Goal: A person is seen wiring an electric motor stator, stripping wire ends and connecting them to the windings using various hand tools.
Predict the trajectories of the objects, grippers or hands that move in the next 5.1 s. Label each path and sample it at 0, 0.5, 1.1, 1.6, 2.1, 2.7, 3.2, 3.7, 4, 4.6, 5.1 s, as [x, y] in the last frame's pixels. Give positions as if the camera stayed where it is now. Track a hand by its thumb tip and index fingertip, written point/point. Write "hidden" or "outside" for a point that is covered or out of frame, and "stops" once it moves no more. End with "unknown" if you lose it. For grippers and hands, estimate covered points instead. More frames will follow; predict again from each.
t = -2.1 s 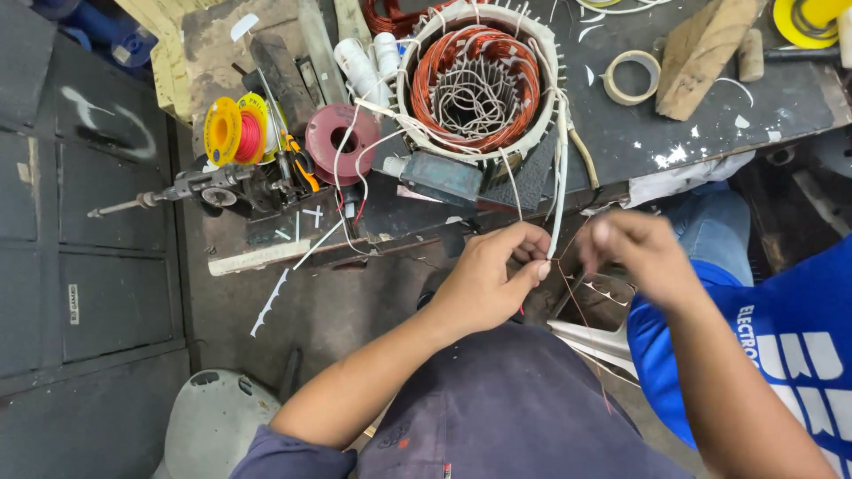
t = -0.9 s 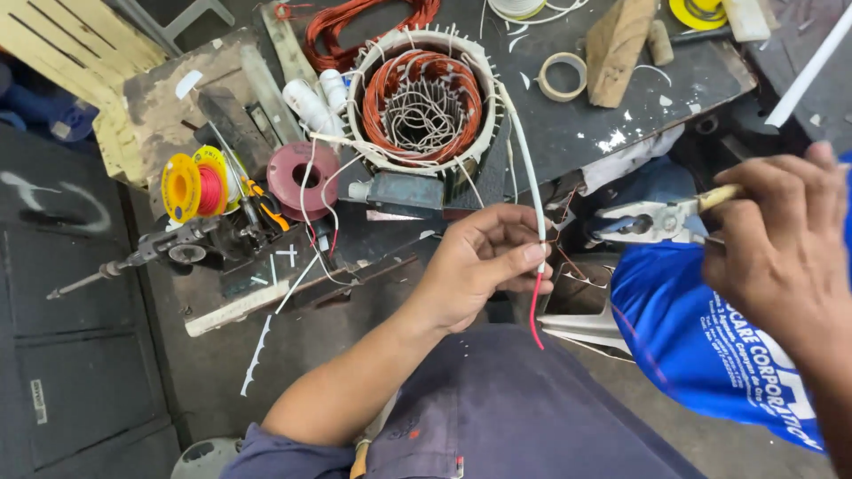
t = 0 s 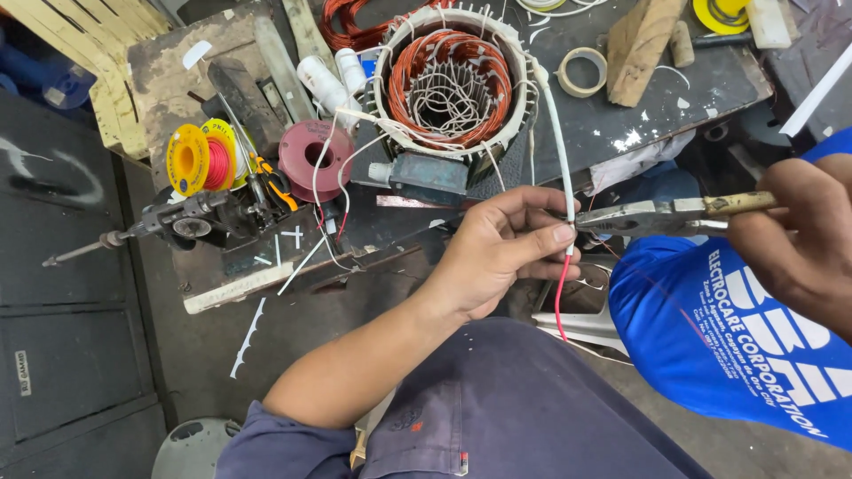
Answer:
pliers with worn yellowish handles: [676, 216] [659, 243] [670, 274] [570, 138] stops
white-sleeved lead wire with red tip: [564, 173] [570, 179] [551, 177] [523, 190] [522, 193] [535, 216] [537, 214] [538, 204] [532, 209] [521, 218] [532, 208]
left hand: [568, 235]/[571, 210] [562, 248]/[566, 228] [534, 249]/[542, 227] [537, 255]/[531, 241] [536, 263]/[530, 244] [534, 288]/[535, 249] [531, 274]/[539, 247] [532, 269]/[535, 259] [527, 275]/[531, 263] [521, 274]/[521, 266] [518, 274]/[532, 249]
right hand: [748, 216]/[750, 212] [730, 262]/[714, 261] [730, 298]/[707, 312] [572, 171]/[579, 154] [543, 248]/[537, 234] [545, 282]/[541, 278] [533, 267]/[536, 276] [542, 275]/[545, 264] [540, 268]/[544, 275] [575, 291]/[574, 287] [305, 234]/[284, 219]

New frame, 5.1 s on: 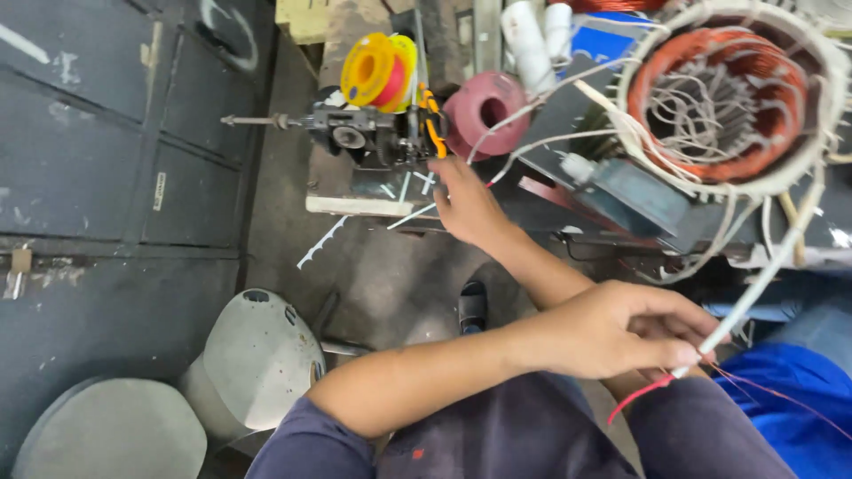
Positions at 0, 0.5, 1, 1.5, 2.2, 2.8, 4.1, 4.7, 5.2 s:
orange and black scissors: [427, 106] [431, 104] [525, 237] outside [764, 451] [796, 457] [780, 455] [851, 226] [816, 182]
white-sleeved lead wire with red tip: [752, 293] [716, 261] [718, 287] [784, 293] [809, 303] [817, 308] [823, 302] [751, 290] [716, 283]
left hand: [694, 354]/[721, 333] [659, 325]/[690, 294] [669, 352]/[695, 315] [756, 379]/[762, 345] [780, 399]/[782, 362] [789, 398]/[790, 364] [820, 420]/[850, 407] [737, 301]/[753, 325] [675, 363]/[661, 332]
right hand: [444, 189]/[432, 166] [425, 134]/[428, 119] [562, 352]/[566, 322] outside/[647, 463] outside/[702, 413] outside/[712, 424] outside/[732, 421] [810, 257]/outside [725, 324]/[745, 289]

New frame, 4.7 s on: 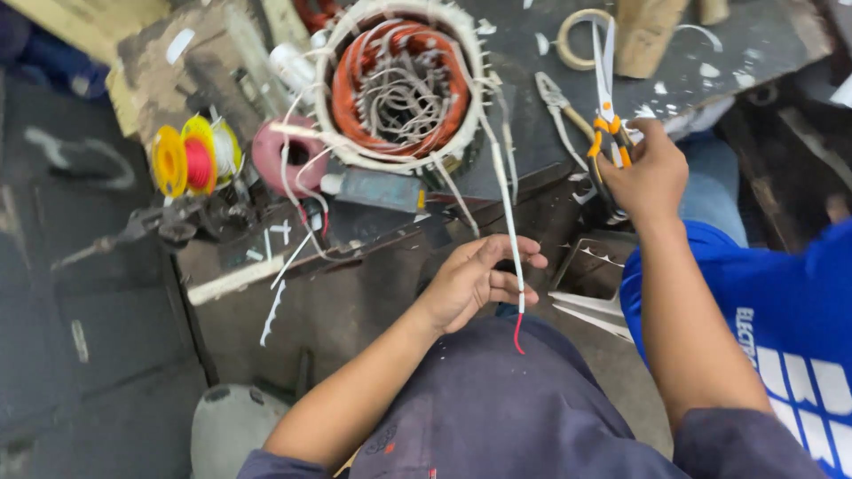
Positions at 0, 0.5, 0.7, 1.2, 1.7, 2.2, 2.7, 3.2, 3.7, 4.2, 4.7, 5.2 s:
orange and black scissors: [607, 122] [509, 115] stops
white-sleeved lead wire with red tip: [510, 226] [469, 236] [450, 243] [446, 248] [446, 244] [445, 246] [492, 222] [425, 263] [517, 202] [585, 48] [534, 117] hidden
left hand: [493, 243]/[535, 251] [474, 317]/[459, 294] [447, 323]/[436, 307] [431, 327]/[428, 314] [439, 327]/[432, 309] [433, 322]/[420, 309] [393, 354]/[395, 349] [401, 364]/[411, 356] [378, 301]/[367, 277] [432, 211]/[325, 177] [382, 205]/[291, 166] [332, 182]/[255, 114]
right hand: [596, 160]/[630, 132] [502, 264]/[494, 231] [455, 321]/[445, 298] [444, 314]/[437, 307] [442, 298]/[441, 304] [448, 307]/[436, 299] [485, 260]/[496, 245] [413, 330]/[405, 326] [529, 222]/[540, 198] [623, 74]/[626, 61] [528, 162]/[518, 132] [482, 137]/[466, 101]

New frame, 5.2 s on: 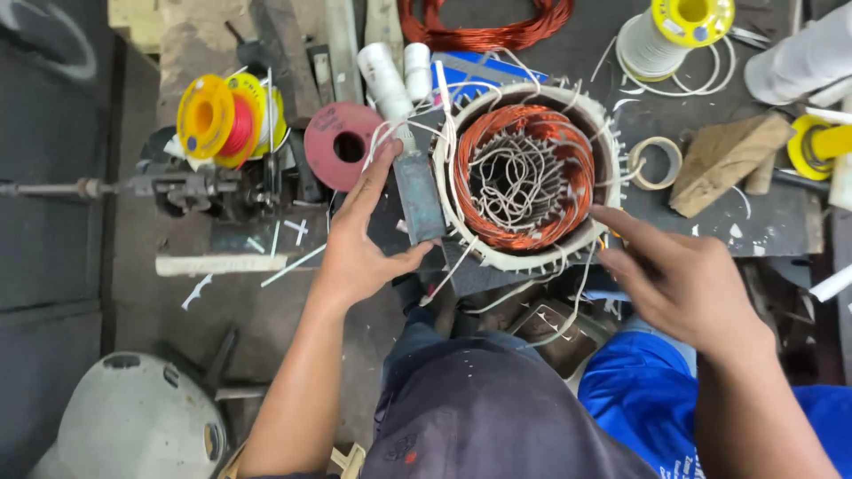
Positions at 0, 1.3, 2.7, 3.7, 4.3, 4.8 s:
motor stator with copper windings: [524, 178] [516, 177] [513, 152] stops
white-sleeved lead wire with red tip: hidden [638, 100] [519, 360] [492, 380] [484, 355] [496, 341]
left hand: [434, 239]/[393, 147] [554, 159]/[586, 107] [480, 440]/[481, 408] outside/[464, 475] [463, 463]/[458, 447] [443, 423]/[447, 408]
right hand: [606, 257]/[601, 215] [631, 225]/[625, 175] [642, 327]/[633, 322] [473, 413]/[472, 430] [474, 398]/[464, 406] [456, 378]/[449, 368]

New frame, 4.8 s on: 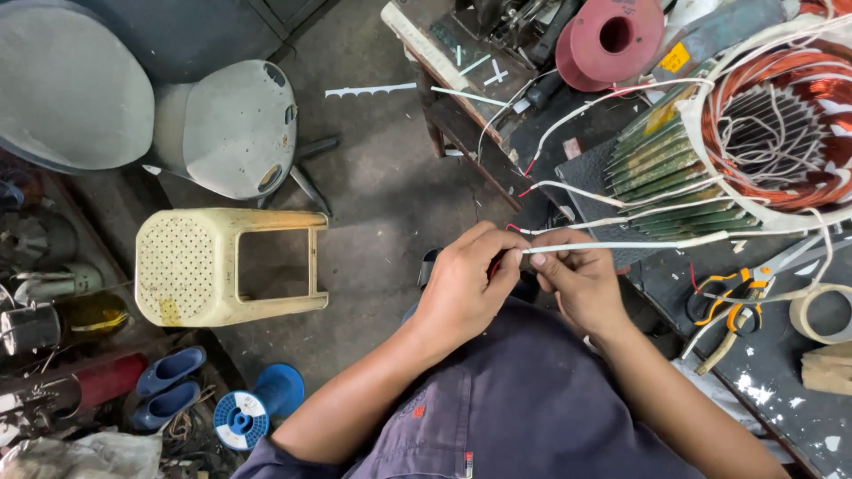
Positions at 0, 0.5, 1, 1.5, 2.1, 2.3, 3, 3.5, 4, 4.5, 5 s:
white-sleeved lead wire with red tip: [606, 245] [605, 244] [611, 251] [600, 237] [593, 246] [540, 256] [539, 256] [605, 266] [613, 266] [564, 280] [611, 282]
left hand: [513, 249]/[526, 244] [524, 246]/[526, 241] [528, 246]/[533, 246] [519, 251]/[523, 253] [512, 254]/[511, 255] [507, 254]/[512, 257] [513, 261]/[513, 264] [521, 268]/[532, 268] [530, 281]/[539, 280] [528, 285]/[529, 284] [527, 285]/[529, 286]
right hand: [529, 253]/[531, 243] [536, 247]/[537, 238] [531, 256]/[535, 252] [523, 243]/[529, 234] [582, 304]/[581, 266] [552, 251]/[528, 229] [516, 240]/[525, 253] [560, 302]/[548, 294] [533, 264]/[532, 260] [554, 267]/[536, 262] [573, 316]/[563, 311]

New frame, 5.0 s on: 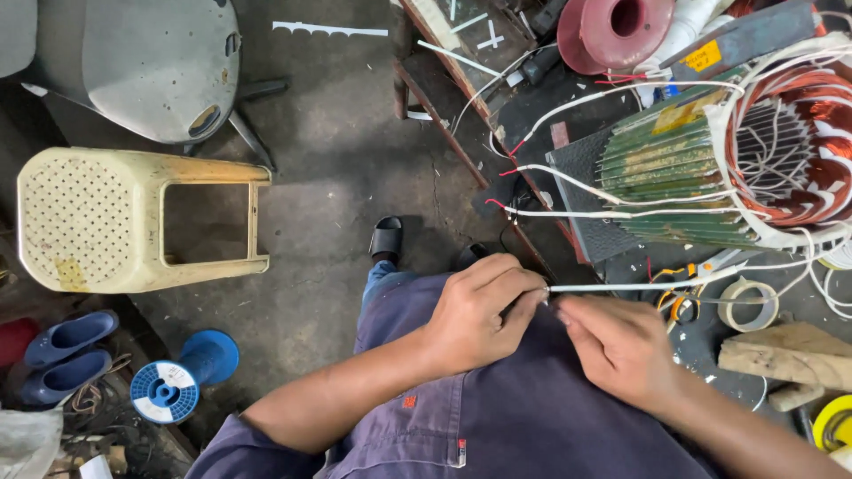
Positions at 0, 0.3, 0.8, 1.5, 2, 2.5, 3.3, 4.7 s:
white-sleeved lead wire with red tip: [615, 287] [617, 281] [586, 288] [619, 292] [628, 301] [572, 293] [627, 291] [632, 297]
left hand: [538, 288]/[541, 290] [536, 288]/[549, 291] [538, 291]/[542, 290] [539, 293]/[543, 296] [545, 295]/[556, 299] [542, 295]/[541, 297] [539, 290]/[551, 293] [547, 290]/[554, 295]
right hand: [570, 317]/[560, 311] [546, 271]/[537, 272] [616, 305]/[594, 277] [575, 311]/[564, 308] [564, 276]/[558, 252] [579, 283]/[559, 279] [546, 261]/[540, 263] [550, 301]/[543, 304]

